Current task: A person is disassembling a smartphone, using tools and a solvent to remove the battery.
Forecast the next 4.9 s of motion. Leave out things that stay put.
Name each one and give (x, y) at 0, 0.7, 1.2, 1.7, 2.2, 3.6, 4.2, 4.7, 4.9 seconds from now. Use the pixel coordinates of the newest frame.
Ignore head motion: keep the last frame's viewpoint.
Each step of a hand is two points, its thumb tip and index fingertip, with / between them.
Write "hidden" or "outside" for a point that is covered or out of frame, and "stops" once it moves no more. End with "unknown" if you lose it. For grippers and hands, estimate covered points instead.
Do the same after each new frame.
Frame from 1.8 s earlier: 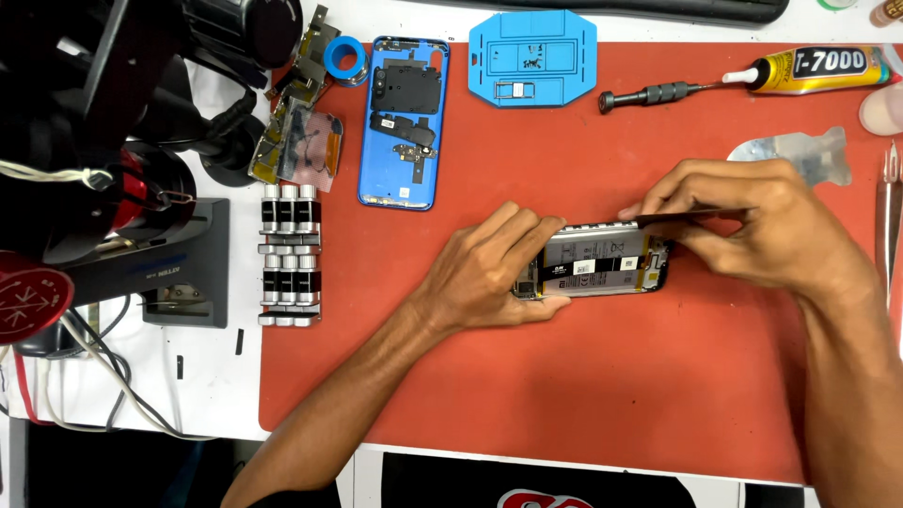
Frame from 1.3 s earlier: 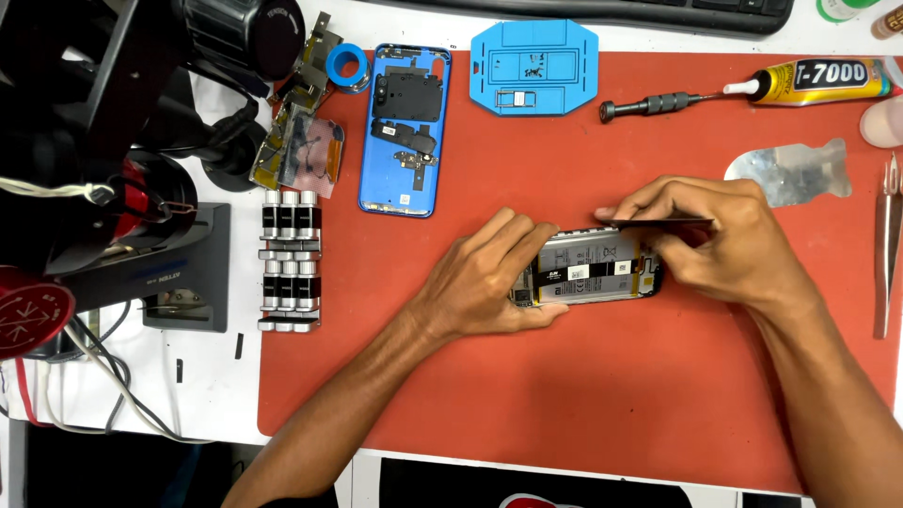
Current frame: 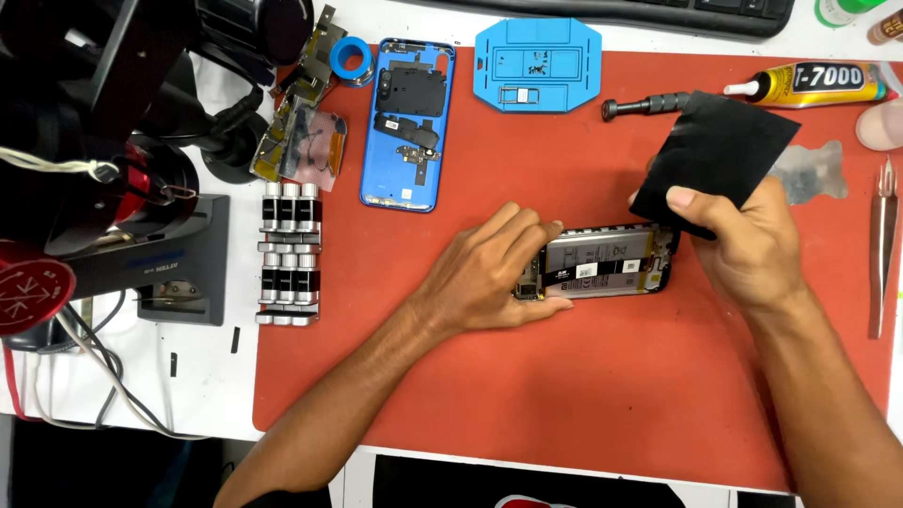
black plastic playing card: (714, 164) (692, 153) (649, 204) (649, 212) (655, 227) (667, 228) (668, 225) (662, 249) (657, 240)
right hand: (679, 195)/(672, 178) (678, 175)/(671, 148) (640, 220)/(675, 200) (644, 222)/(676, 212) (631, 221)/(636, 217) (628, 221)/(648, 218) (633, 225)/(645, 218) (642, 232)/(665, 242) (637, 228)/(662, 236)

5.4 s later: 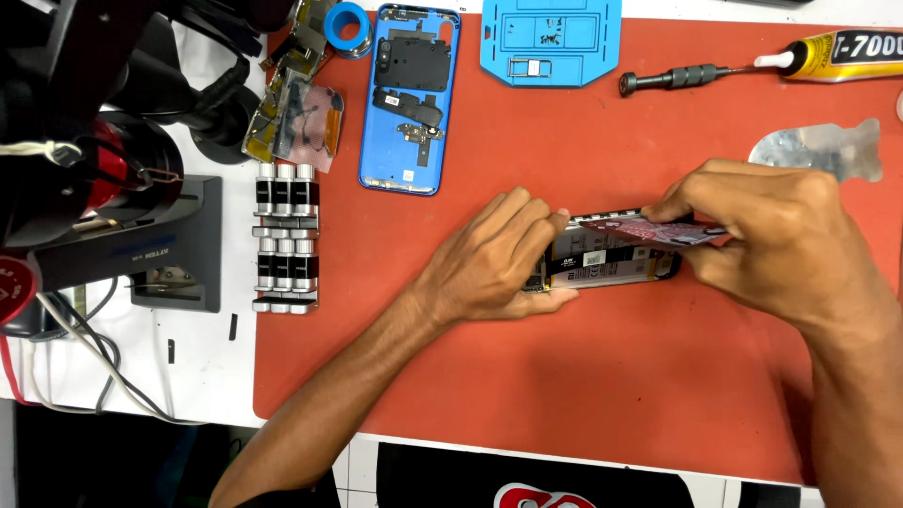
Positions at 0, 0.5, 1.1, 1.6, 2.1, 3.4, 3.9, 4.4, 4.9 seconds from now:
opened smartphone with exposed battery: (600, 253) (598, 253) (597, 250) (599, 249) (595, 248) (568, 253) (561, 256) (567, 257) (573, 244)
black plastic playing card: (656, 231) (645, 226) (619, 233) (686, 212) (721, 194) (704, 206) (697, 223) (740, 211) (735, 169)
left hand: (583, 287)/(559, 218) (582, 285)/(557, 219) (583, 286)/(548, 222) (585, 290)/(558, 212) (591, 305)/(542, 217) (535, 233)/(514, 235) (518, 260)/(618, 257) (545, 256)/(611, 230) (523, 269)/(585, 195)
right hand: (708, 231)/(669, 220) (686, 221)/(667, 217) (682, 238)/(633, 216) (662, 198)/(647, 198) (728, 154)/(699, 149) (672, 211)/(693, 185) (678, 225)/(679, 210) (718, 228)/(717, 168) (705, 179)/(730, 188)

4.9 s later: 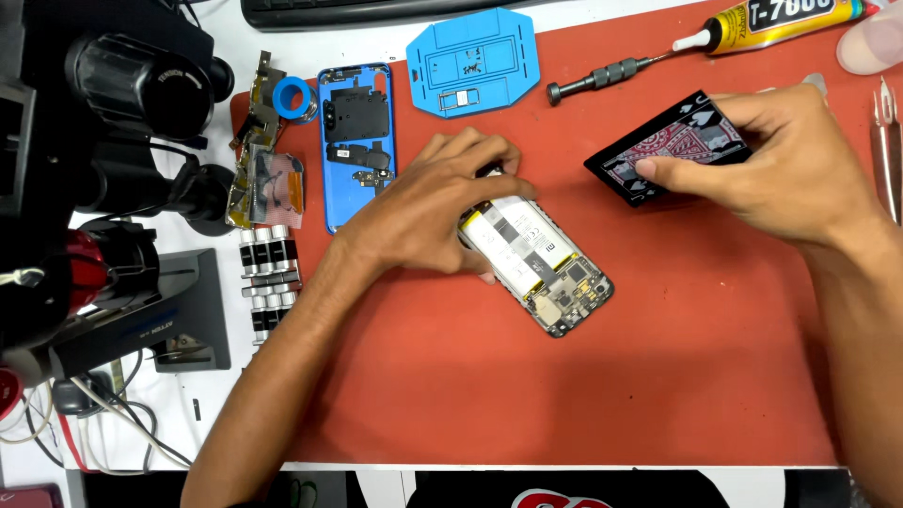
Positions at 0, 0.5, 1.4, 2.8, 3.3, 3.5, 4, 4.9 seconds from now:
opened smartphone with exposed battery: (532, 250) (577, 272) (577, 262) stops
black plastic playing card: (669, 151) (617, 173) (575, 197) (591, 214) (586, 212) (580, 206) (578, 199) (568, 204)
left hand: (492, 281)/(532, 201) (564, 317)/(531, 225) (530, 212)/(529, 211) (543, 224)/(540, 220) (538, 221)/(534, 220) (539, 219)/(531, 225) (548, 329)/(529, 227) (531, 314)/(519, 230)
right hand: (643, 165)/(668, 170) (603, 199)/(629, 153) (572, 220)/(571, 176) (606, 221)/(619, 213) (589, 221)/(620, 219) (584, 219)/(625, 226) (552, 219)/(594, 219) (545, 221)/(566, 213)

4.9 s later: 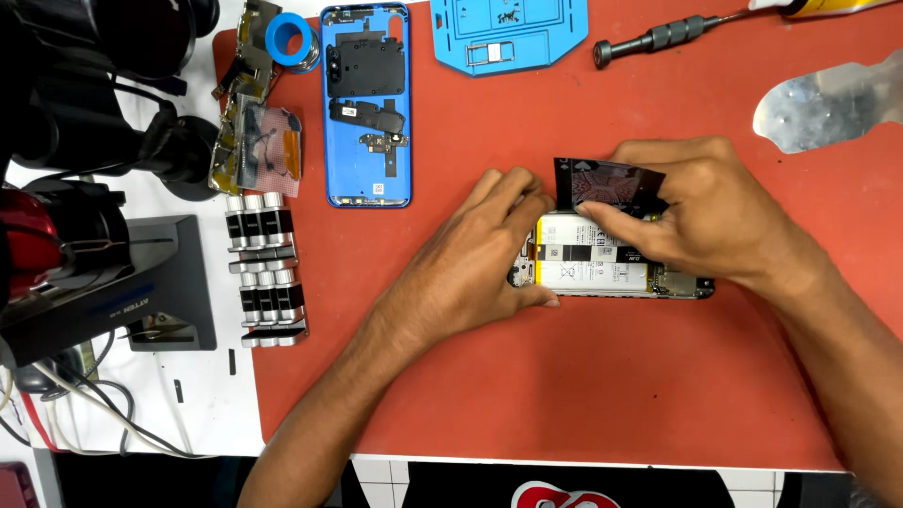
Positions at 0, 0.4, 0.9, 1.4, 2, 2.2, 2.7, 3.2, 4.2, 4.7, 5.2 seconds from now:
black plastic playing card: (610, 188) (606, 188) (576, 196) (560, 204) (570, 196) (599, 186) (577, 190) (584, 177) (614, 142) (581, 143) (666, 117)
left hand: (554, 307)/(548, 214) (552, 307)/(547, 220) (555, 309)/(552, 202) (552, 306)/(526, 236) (550, 305)/(521, 241) (552, 303)/(523, 241) (551, 304)/(524, 240) (552, 302)/(524, 240) (562, 223)/(540, 181) (552, 186)/(534, 133) (631, 149)/(608, 73)
right hand: (582, 206)/(605, 198) (592, 206)/(625, 201) (575, 209)/(584, 199) (560, 222)/(576, 220) (573, 209)/(604, 211) (599, 209)/(637, 213) (587, 209)/(625, 213) (581, 210)/(609, 210) (580, 200)/(601, 192) (606, 164)/(614, 135) (650, 141)/(705, 74)

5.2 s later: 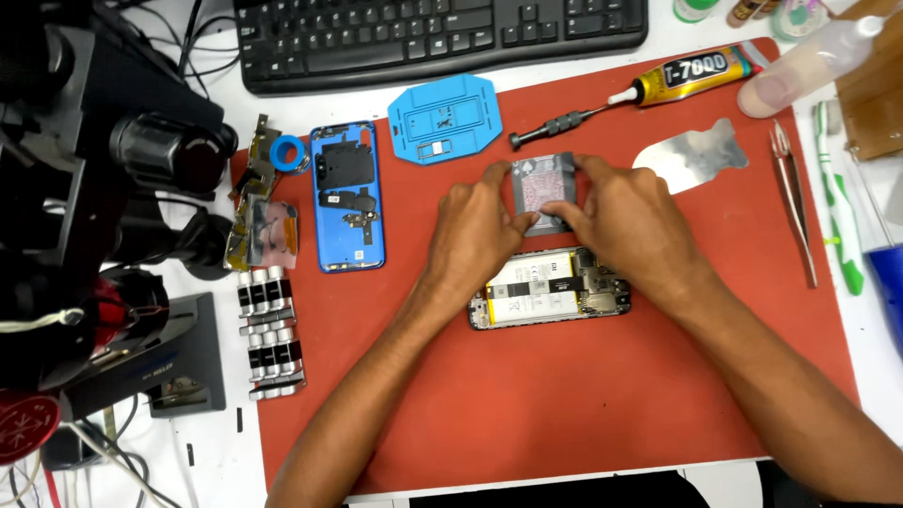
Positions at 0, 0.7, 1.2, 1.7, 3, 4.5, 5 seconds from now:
translucent plastic squeeze bottle: (804, 71) (804, 71) (768, 78) (684, 144) (608, 311) (589, 342) (588, 344)
left hand: (536, 217)/(510, 167) (769, 46)/(784, 32) (852, 31)/(850, 28) (760, 43)/(740, 72) (529, 335)/(505, 271) (544, 335)/(500, 276) (545, 338)/(500, 278)
right hand: (547, 210)/(574, 161) (784, 85)/(842, 76) (769, 80)/(787, 55) (684, 149)/(701, 125) (576, 332)/(584, 285) (538, 352)/(557, 307) (536, 353)/(557, 310)

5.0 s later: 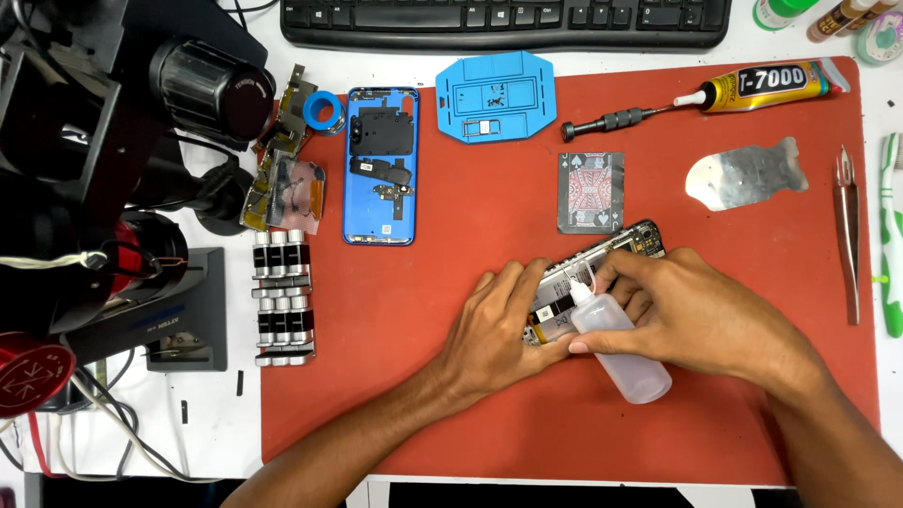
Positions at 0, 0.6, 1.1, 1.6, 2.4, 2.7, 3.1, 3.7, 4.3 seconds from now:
opened smartphone with exposed battery: (586, 282) (585, 281) (586, 278) (585, 279) (603, 285) (592, 285) (575, 298) stops
translucent plastic squeeze bottle: (621, 347) (625, 340) (617, 342) (608, 348) (649, 272) (690, 223) (629, 234) (633, 247) (669, 274)
left hand: (585, 336)/(545, 265) (582, 330)/(545, 263) (578, 327)/(545, 263) (576, 328)/(545, 265) (570, 329)/(567, 246) (561, 328)/(572, 238) (546, 340)/(568, 260) (698, 228)/(729, 195) (658, 202)/(675, 179)
right hand: (574, 352)/(601, 309) (586, 347)/(609, 297) (576, 347)/(601, 305) (565, 349)/(592, 309) (639, 299)/(663, 231) (674, 245)/(730, 175) (610, 262)/(638, 203) (625, 272)/(674, 255) (668, 287)/(652, 209)

